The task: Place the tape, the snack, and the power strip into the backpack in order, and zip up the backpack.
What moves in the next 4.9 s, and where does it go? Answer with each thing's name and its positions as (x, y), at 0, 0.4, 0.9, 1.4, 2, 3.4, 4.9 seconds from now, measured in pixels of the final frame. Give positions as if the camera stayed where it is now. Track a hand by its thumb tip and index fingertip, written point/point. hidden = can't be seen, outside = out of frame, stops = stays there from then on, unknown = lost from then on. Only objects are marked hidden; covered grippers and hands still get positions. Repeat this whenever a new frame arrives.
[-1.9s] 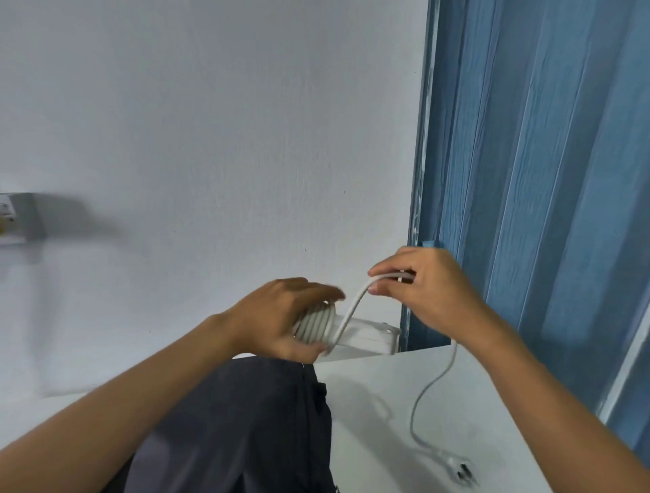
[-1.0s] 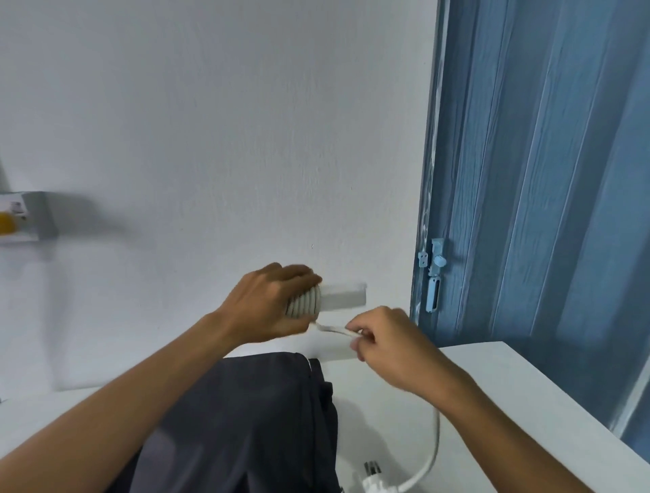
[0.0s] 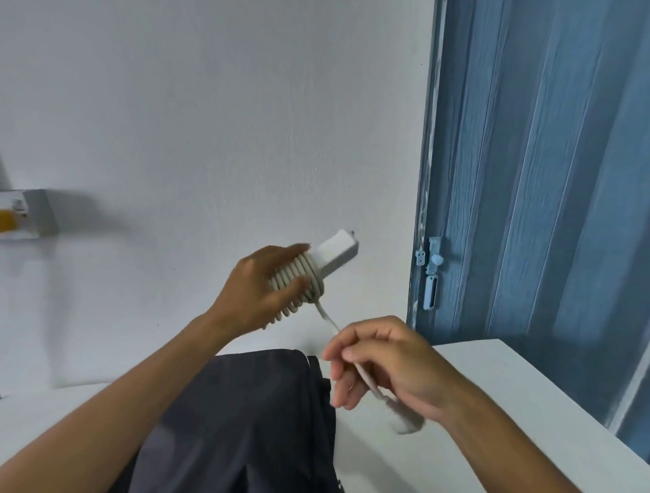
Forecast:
white power strip with cord: (305, 274) (314, 347) (296, 349) (338, 411) (305, 327) (317, 430) outside
black backpack: (242, 427) (242, 427) (242, 427) (242, 427) (242, 427) (242, 427) outside
left hand: (307, 279)/(309, 249) (327, 348)/(342, 325) (301, 332)/(313, 315) (331, 404)/(355, 371) (290, 306)/(325, 315) (296, 428)/(301, 402) outside
right hand: (347, 353)/(322, 361) (338, 319)/(330, 323) (331, 344)/(331, 365) (327, 285)/(333, 285) (343, 310)/(346, 306) (295, 483)/(350, 428) outside

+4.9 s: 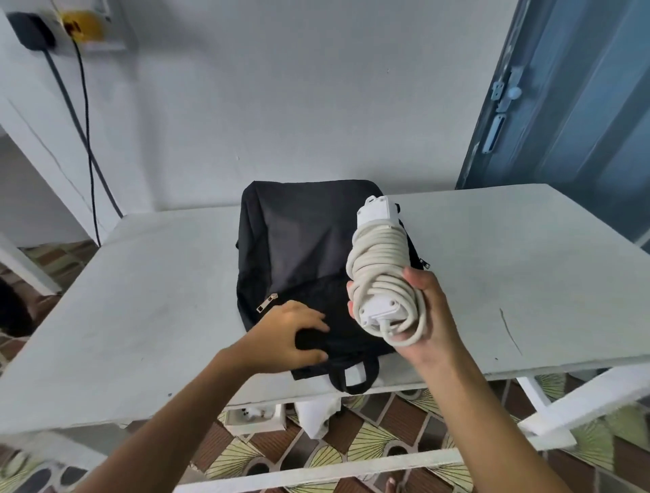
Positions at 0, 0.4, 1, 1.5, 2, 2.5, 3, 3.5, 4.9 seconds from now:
white power strip with cord: (382, 269) (385, 275) (344, 301) (291, 248) (274, 252) (265, 242) hidden hidden hidden
black backpack: (315, 276) (318, 274) (334, 250) (346, 252) (341, 250) (329, 258) (314, 259) (317, 266) (322, 261)
left hand: (328, 350)/(332, 326) (327, 304)/(324, 311) (304, 101)/(311, 111) (324, 117)/(328, 130) (315, 125)/(317, 140) (303, 147)/(304, 162) (297, 273)/(294, 287) (311, 343)/(322, 343) (414, 273)/(424, 275)
right hand: (397, 272)/(362, 264) (399, 277)/(354, 276) (343, 298)/(330, 304) (276, 217)/(275, 234) (265, 239)/(286, 227) (278, 232)/(278, 216) (276, 335)/(268, 323) (418, 272)/(411, 247) (366, 375)/(359, 378)

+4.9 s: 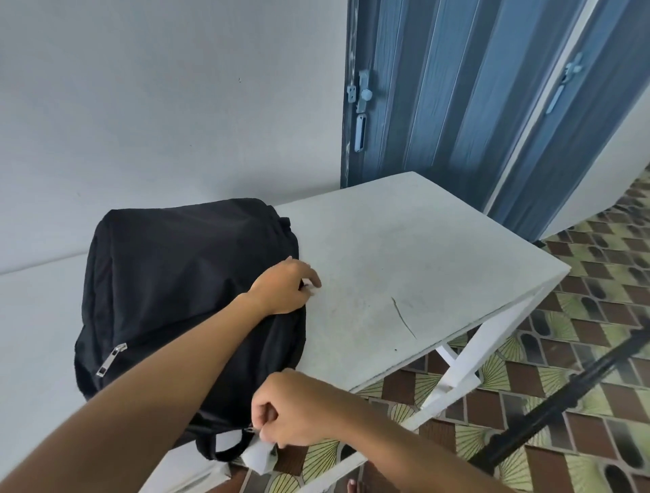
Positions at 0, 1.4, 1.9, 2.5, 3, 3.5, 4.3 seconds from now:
black backpack: (188, 310) (194, 321) (209, 313) (217, 312) (216, 308) (217, 313) (215, 314)
left hand: (308, 285)/(320, 284) (240, 439)/(222, 482) (185, 439)/(166, 473) (89, 353)/(84, 375) (133, 353)/(142, 343) (133, 370)/(141, 345) (169, 353)/(158, 339)
right hand: (271, 418)/(264, 424) (262, 397)/(272, 420) (210, 415)/(209, 365) (207, 432)/(199, 417) (159, 403)/(173, 387) (149, 356)/(154, 358) (225, 320)/(225, 327)

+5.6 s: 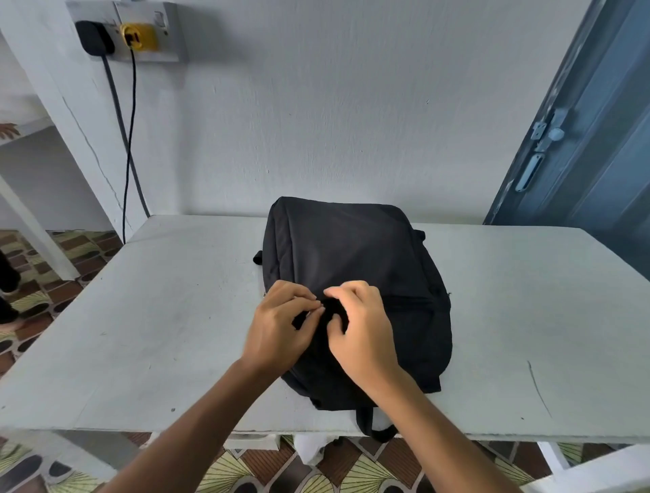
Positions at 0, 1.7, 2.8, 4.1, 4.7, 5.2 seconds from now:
black backpack: (355, 300) (322, 261) (343, 180) (364, 145) (366, 147) (364, 157)
left hand: (319, 305)/(317, 304) (232, 231)/(239, 236) (313, 178)/(326, 156) (285, 140)/(290, 147) (301, 150)/(302, 159) (305, 157)/(300, 171)
right hand: (334, 315)/(327, 298) (380, 270)/(381, 258) (394, 104)/(390, 84) (436, 133)/(436, 160) (431, 137)/(433, 161) (426, 142)/(430, 160)

